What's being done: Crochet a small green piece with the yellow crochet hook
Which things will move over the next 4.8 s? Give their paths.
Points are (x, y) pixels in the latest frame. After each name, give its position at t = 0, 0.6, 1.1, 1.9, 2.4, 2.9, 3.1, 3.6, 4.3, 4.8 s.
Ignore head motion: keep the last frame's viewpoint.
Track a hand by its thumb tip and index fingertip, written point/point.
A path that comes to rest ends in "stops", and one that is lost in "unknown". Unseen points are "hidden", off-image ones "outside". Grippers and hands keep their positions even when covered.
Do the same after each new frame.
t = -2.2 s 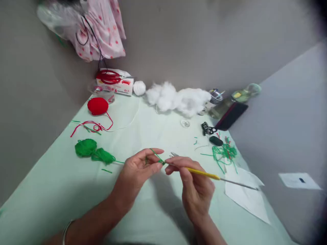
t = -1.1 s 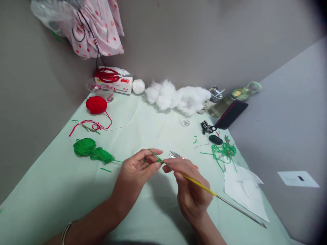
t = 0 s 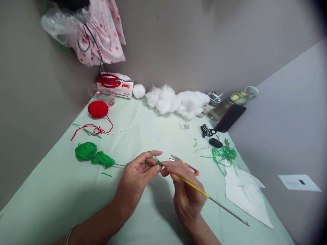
yellow crochet hook: (196, 188) (193, 194) (202, 176) (193, 162) (194, 172) (190, 174) (204, 176) (194, 162) (204, 186) (174, 206)
small green crochet piece: (159, 163) (160, 164) (160, 166) (162, 171) (163, 169) (165, 168) (160, 166) (165, 169) stops
left hand: (162, 163)/(161, 155) (162, 163)/(160, 153) (161, 161)/(162, 149) (165, 172)/(169, 155) (168, 168)/(165, 152) (165, 163)/(162, 148) (163, 161)/(165, 153) (165, 167)/(167, 158) (164, 167)/(165, 157) (166, 168)/(165, 152)
right hand: (173, 172)/(163, 172) (169, 175)/(162, 171) (182, 169)/(174, 166) (183, 160)/(175, 163) (173, 167)/(166, 166) (173, 167)/(166, 165) (179, 168)/(173, 165) (184, 161)/(175, 162) (179, 178)/(172, 175) (169, 180)/(159, 172)

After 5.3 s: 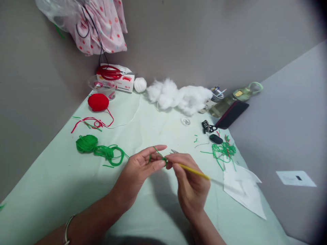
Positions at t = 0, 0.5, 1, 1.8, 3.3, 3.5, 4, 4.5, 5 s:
yellow crochet hook: (195, 171) (194, 165) (204, 168) (198, 169) (200, 157) (201, 174) (197, 182) (197, 183) (200, 164)
left hand: (168, 160)/(167, 148) (167, 161)/(168, 152) (164, 161)/(165, 151) (168, 161)/(167, 148) (164, 160)/(164, 150) (164, 159)/(164, 150) (164, 159)/(161, 144) (164, 160)/(161, 146) (164, 160)/(165, 147)
right hand: (173, 164)/(164, 160) (177, 159)/(170, 159) (183, 164)/(174, 162) (180, 162)/(172, 160) (185, 157)/(176, 157) (179, 166)/(170, 164) (174, 169)/(166, 168) (173, 169)/(165, 167) (181, 161)/(173, 160)

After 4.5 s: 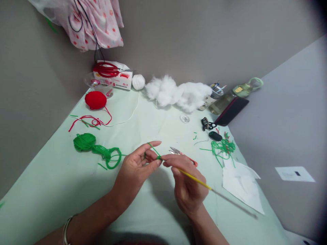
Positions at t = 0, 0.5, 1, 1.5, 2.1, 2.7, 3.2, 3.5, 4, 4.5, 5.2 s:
yellow crochet hook: (197, 180) (200, 161) (204, 164) (199, 155) (198, 155) (197, 159) (196, 163) (200, 180) outside hidden hidden
small green crochet piece: (160, 158) (161, 160) (158, 156) (160, 158) (161, 159) (163, 161) (164, 162) (167, 172) outside hidden hidden
left hand: (164, 158)/(160, 144) (163, 157)/(164, 145) (162, 154)/(164, 148) (163, 156)/(163, 146) (164, 159)/(161, 156) (166, 160)/(163, 160) (168, 162)/(166, 148) (172, 174)/(168, 152) outside/(185, 228) unknown
right hand: (172, 167)/(164, 165) (180, 158)/(172, 158) (179, 158)/(172, 156) (183, 153)/(175, 155) (184, 153)/(176, 155) (180, 156)/(172, 157) (176, 159)/(168, 160) (172, 174)/(167, 174) outside unknown

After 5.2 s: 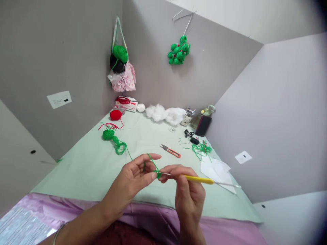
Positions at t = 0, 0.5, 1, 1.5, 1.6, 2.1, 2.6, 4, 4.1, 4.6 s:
yellow crochet hook: (198, 180) (198, 192) (192, 179) (183, 175) (188, 175) (192, 180) (190, 180) (186, 169) (189, 171) (184, 187)
small green crochet piece: (157, 174) (159, 172) (153, 169) (159, 169) (157, 168) (155, 166) (154, 167) (157, 172) stops
left hand: (158, 170)/(159, 157) (163, 168)/(163, 156) (155, 165)/(156, 154) (160, 166)/(160, 157) (159, 164)/(159, 156) (157, 164)/(157, 158) (155, 163)/(155, 164) (159, 165)/(157, 154) stops
right hand: (180, 174)/(171, 176) (174, 177)/(166, 174) (175, 172)/(167, 174) (169, 169)/(163, 167) (172, 169)/(165, 167) (176, 172)/(169, 169) (174, 172)/(167, 170) (176, 167)/(168, 170) (177, 169)/(168, 172) (169, 176)/(161, 172)

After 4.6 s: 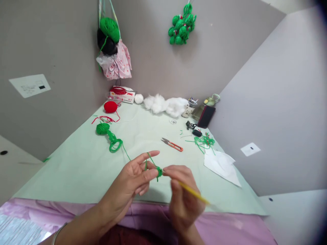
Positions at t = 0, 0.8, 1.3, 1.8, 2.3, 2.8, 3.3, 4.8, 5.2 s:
yellow crochet hook: (193, 193) (186, 175) (195, 171) (196, 187) (183, 193) (189, 170) (190, 166) (191, 177) (191, 179)
small green crochet piece: (159, 172) (160, 171) (158, 171) (156, 170) (159, 173) (160, 172) (155, 173) (158, 174) (153, 168)
left hand: (163, 168)/(159, 152) (163, 166)/(162, 154) (159, 167)/(159, 155) (161, 166)/(161, 156) (161, 167)/(162, 158) (162, 169)/(162, 158) (160, 170)/(162, 159) (161, 170)/(161, 157) (158, 166)/(160, 160)
right hand: (173, 177)/(164, 173) (170, 167)/(163, 168) (179, 169)/(168, 170) (174, 174)/(165, 172) (168, 174)/(162, 170) (173, 167)/(166, 168) (178, 163)/(171, 167) (172, 171)/(165, 172) (170, 171)/(163, 168)

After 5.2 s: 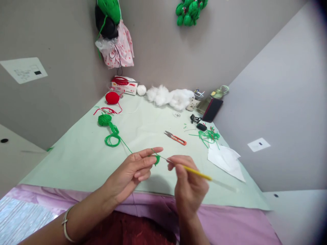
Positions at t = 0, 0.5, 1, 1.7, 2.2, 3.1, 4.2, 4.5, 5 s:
yellow crochet hook: (197, 173) (196, 163) (168, 200) (192, 184) (193, 168) (194, 167) (165, 206) (196, 171) (200, 168)
small green crochet piece: (157, 160) (161, 166) (160, 165) (161, 164) (162, 165) (163, 171) (157, 170) (159, 169) (158, 161)
left hand: (162, 158)/(164, 153) (163, 163)/(165, 154) (163, 164)/(162, 149) (164, 160)/(166, 152) (165, 161)/(164, 150) (166, 169)/(167, 155) (163, 170)/(161, 153) (163, 165)/(163, 154) (162, 161)/(164, 153)
right hand: (174, 163)/(168, 161) (182, 160)/(173, 163) (164, 174)/(157, 168) (173, 168)/(167, 163) (174, 162)/(168, 162) (178, 163)/(169, 166) (160, 180)/(152, 172) (177, 167)/(168, 168) (179, 164)/(172, 163)

